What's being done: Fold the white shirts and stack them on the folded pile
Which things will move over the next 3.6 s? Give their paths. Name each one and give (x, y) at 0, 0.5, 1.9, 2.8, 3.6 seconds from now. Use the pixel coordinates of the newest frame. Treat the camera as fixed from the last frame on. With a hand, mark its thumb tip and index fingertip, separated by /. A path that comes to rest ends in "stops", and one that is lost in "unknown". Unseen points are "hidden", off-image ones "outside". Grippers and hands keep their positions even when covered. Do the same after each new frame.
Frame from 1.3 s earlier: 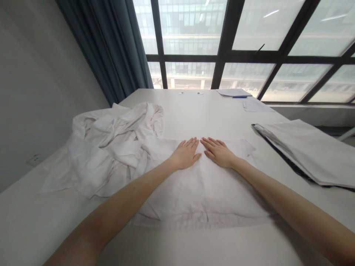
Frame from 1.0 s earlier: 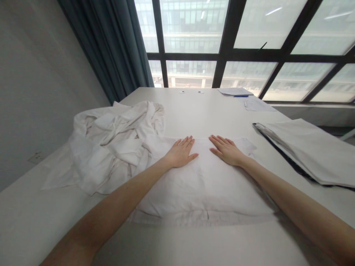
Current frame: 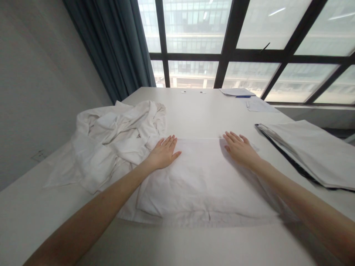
white shirt: (204, 179) (204, 179) (204, 171) stops
left hand: (179, 152)/(177, 140) (179, 152)/(176, 140) (198, 179)/(198, 164) (184, 223)/(204, 207) (164, 178)/(175, 170)
right hand: (225, 146)/(221, 137) (202, 151)/(202, 140) (215, 171)/(210, 157) (240, 189)/(232, 168) (262, 170)/(266, 159)

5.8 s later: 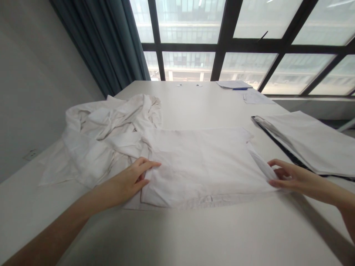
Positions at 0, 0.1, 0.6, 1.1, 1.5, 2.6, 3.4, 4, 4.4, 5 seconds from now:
left hand: (147, 177)/(159, 167) (148, 172)/(159, 165) (174, 211)/(175, 193) (169, 195)/(170, 200) (171, 197)/(169, 202) (170, 212)/(188, 204) (170, 190)/(182, 176) (171, 202)/(186, 190) (172, 204)/(187, 188) (169, 186)/(180, 170)
right hand: (266, 177)/(267, 171) (265, 177)/(265, 174) (264, 161)/(263, 157) (260, 164)/(262, 159) (260, 164)/(261, 159) (243, 190)/(231, 190) (244, 186)/(242, 186) (243, 193)/(239, 186) (239, 191)/(234, 181) (246, 192)/(245, 192)

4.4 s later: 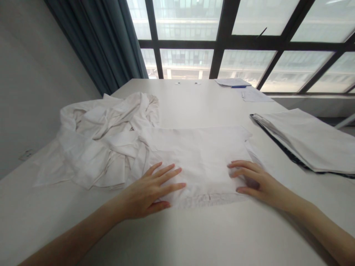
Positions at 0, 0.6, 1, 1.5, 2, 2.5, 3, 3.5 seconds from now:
white shirt: (202, 163) (202, 164) (202, 163) (202, 164) (202, 164) (203, 164) (210, 166) (210, 168)
left hand: (170, 204)/(185, 187) (166, 185)/(177, 169) (169, 196)/(181, 184) (170, 195)/(181, 194) (169, 194)/(184, 186) (166, 185)/(180, 174) (162, 185)/(180, 178) (167, 190)/(178, 173)
right hand: (237, 189)/(232, 179) (243, 190)/(243, 191) (244, 189)/(245, 193) (241, 194)/(238, 186) (250, 166)/(243, 163) (256, 159)/(260, 147) (267, 155)/(265, 154) (248, 166)/(243, 152)

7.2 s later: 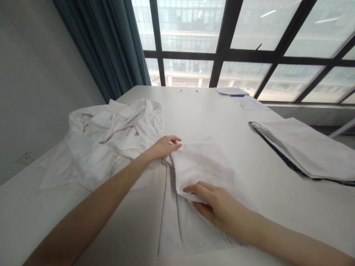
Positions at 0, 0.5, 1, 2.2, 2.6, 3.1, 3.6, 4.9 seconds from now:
white shirt: (203, 188) (203, 189) (213, 157) stops
left hand: (183, 146)/(182, 144) (177, 146)/(177, 146) (178, 155)/(179, 146) (178, 156)/(183, 158) (175, 165)/(183, 168) (188, 179)/(199, 173) (187, 186)/(202, 184) (181, 179)/(192, 168)
right hand: (196, 203)/(182, 194) (201, 227)/(183, 206) (239, 170)/(234, 171) (241, 194)/(241, 197) (236, 181)/(247, 187) (228, 182)/(219, 174) (228, 183)/(220, 182) (200, 184)/(200, 187)

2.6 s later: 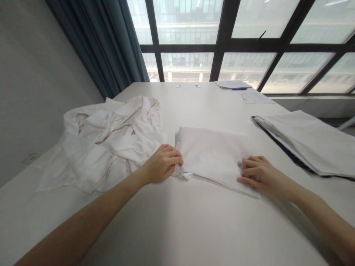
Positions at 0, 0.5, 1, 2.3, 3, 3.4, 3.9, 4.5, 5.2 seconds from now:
left hand: (173, 165)/(181, 168) (186, 179)/(198, 172) (186, 187)/(201, 185) (180, 180)/(191, 168) (175, 176)/(181, 177) (174, 180)/(184, 183) (174, 184)/(187, 185) (175, 189)/(188, 191) (177, 184)/(184, 188)
right hand: (238, 181)/(250, 186) (230, 182)/(219, 174) (229, 182)/(221, 182) (199, 185)/(200, 188) (196, 190)/(189, 191) (196, 191)/(191, 192) (197, 188)/(195, 179) (203, 178)/(199, 178) (208, 182)/(213, 189)

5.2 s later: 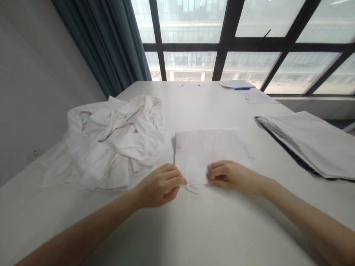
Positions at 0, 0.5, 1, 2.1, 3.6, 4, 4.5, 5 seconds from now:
white shirt: (214, 157) (214, 158) (209, 181) (211, 178) (212, 187) (212, 185) (213, 193) (213, 194)
left hand: (179, 183)/(185, 187) (177, 182)/(187, 182) (160, 156)/(174, 144) (186, 159)/(189, 146) (187, 169)/(194, 154) (175, 149)/(177, 144) (178, 150)/(178, 150) (180, 151)/(178, 150)
right hand: (210, 182)/(215, 188) (214, 166)/(204, 154) (213, 191)/(201, 175) (193, 197)/(186, 204) (215, 157)/(207, 146) (225, 144)/(223, 147) (221, 155)/(225, 156) (221, 158)/(221, 154)

